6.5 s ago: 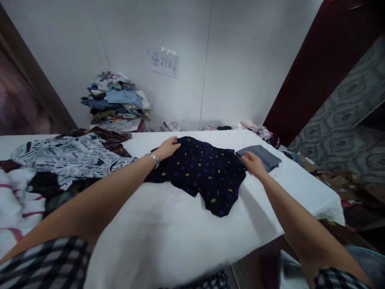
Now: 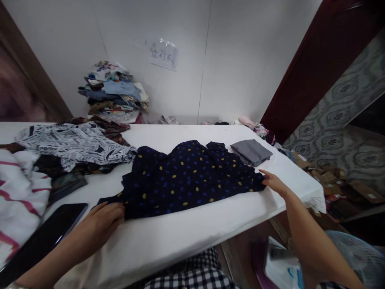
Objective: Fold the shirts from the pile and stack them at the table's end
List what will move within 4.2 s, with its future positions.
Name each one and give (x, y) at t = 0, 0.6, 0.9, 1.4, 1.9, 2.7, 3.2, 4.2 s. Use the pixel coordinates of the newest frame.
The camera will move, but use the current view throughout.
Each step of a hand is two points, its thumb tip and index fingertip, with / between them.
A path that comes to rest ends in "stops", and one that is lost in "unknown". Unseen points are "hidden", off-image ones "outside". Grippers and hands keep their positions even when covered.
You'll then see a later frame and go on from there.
navy polka-dot shirt: (191, 178) (185, 183) (185, 178) (181, 180) (185, 180) (183, 176) (190, 173) (190, 173)
left hand: (123, 218)/(125, 221) (150, 163)/(144, 166) (125, 153)/(122, 153) (155, 168)/(151, 161) (153, 167)/(146, 160) (154, 166)/(148, 161) (159, 167)/(158, 167) (167, 176)/(166, 176)
right hand: (261, 180)/(257, 170) (200, 166)/(198, 161) (194, 172)/(193, 165) (193, 171)/(193, 164) (217, 147)/(216, 145) (234, 122)/(235, 118) (246, 169)/(246, 168) (248, 163)/(247, 154)

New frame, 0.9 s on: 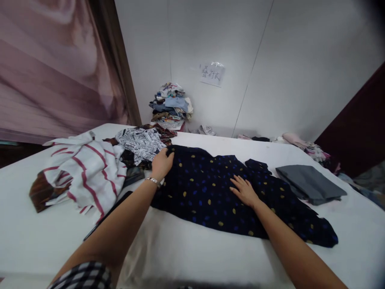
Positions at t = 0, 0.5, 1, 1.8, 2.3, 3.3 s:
navy polka-dot shirt: (221, 193) (216, 194) (219, 195) (219, 190) (228, 189) (228, 189)
left hand: (174, 156)/(171, 155) (195, 174)/(191, 167) (193, 173)/(187, 165) (194, 173)/(189, 166) (200, 176)/(197, 174) (205, 187)/(203, 186)
right hand: (230, 188)/(229, 180) (230, 187)/(229, 179) (260, 166)/(258, 163) (289, 140)/(290, 135) (302, 203)/(301, 202) (308, 197)/(306, 184)

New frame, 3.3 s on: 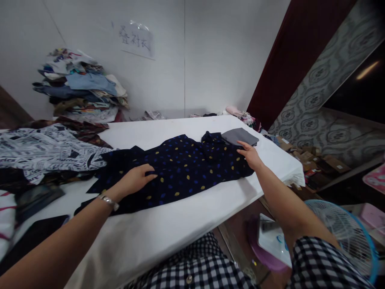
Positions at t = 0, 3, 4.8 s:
left hand: (156, 174)/(155, 174) (117, 209)/(120, 195) unknown
right hand: (236, 151)/(235, 142) (222, 138)/(219, 139) (231, 164)/(234, 157)

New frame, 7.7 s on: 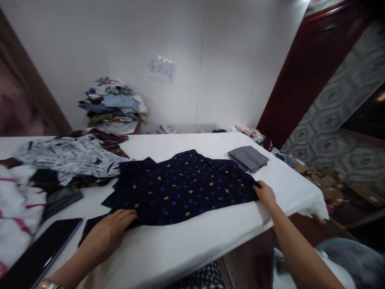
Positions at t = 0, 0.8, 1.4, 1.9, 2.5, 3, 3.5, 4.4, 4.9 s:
navy polka-dot shirt: (183, 187) (184, 192) (184, 191) (182, 194) (180, 197) (176, 199) (174, 198) (174, 200) (181, 197)
left hand: (124, 231)/(142, 221) (145, 170)/(148, 162) (144, 167)/(140, 167) (142, 170)/(142, 171) (139, 173)/(143, 173) (139, 174)/(145, 173) (139, 172)/(144, 169) (140, 174)/(145, 175) (138, 174)/(142, 174)
right hand: (255, 185)/(255, 183) (209, 185)/(208, 178) (209, 181)/(208, 176) (196, 157)/(198, 154) (200, 173)/(195, 174) (160, 165)/(161, 166) (153, 153)/(154, 155) unknown

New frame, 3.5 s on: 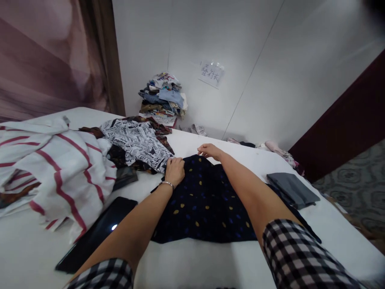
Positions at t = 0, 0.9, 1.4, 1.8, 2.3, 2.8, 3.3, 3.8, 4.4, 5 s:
navy polka-dot shirt: (211, 206) (210, 208) (216, 207) (224, 204) (222, 207) (214, 203) (210, 204) (209, 205) (218, 203) (226, 206)
left hand: (182, 167)/(186, 165) (182, 170)/(186, 172) (181, 169)/(183, 170) (180, 168)/(180, 169) (183, 171)/(184, 165) (186, 167)/(184, 167) (183, 163)/(182, 161) (180, 163)/(179, 162) (197, 172)/(194, 167) (224, 186)/(225, 185)

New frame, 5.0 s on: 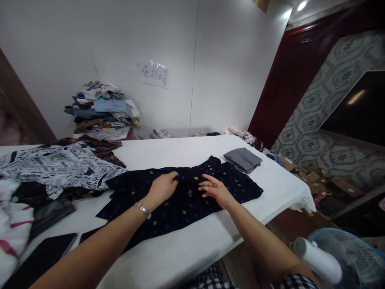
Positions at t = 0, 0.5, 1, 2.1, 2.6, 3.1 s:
navy polka-dot shirt: (180, 197) (180, 196) (187, 193) (182, 195) (180, 196) (184, 193)
left hand: (175, 181)/(179, 179) (174, 131)/(174, 129) (175, 194)/(178, 198) (133, 176)/(133, 171) (179, 143)/(180, 136) (147, 172)/(148, 167)
right hand: (204, 188)/(202, 176) (205, 175)/(200, 169) unknown

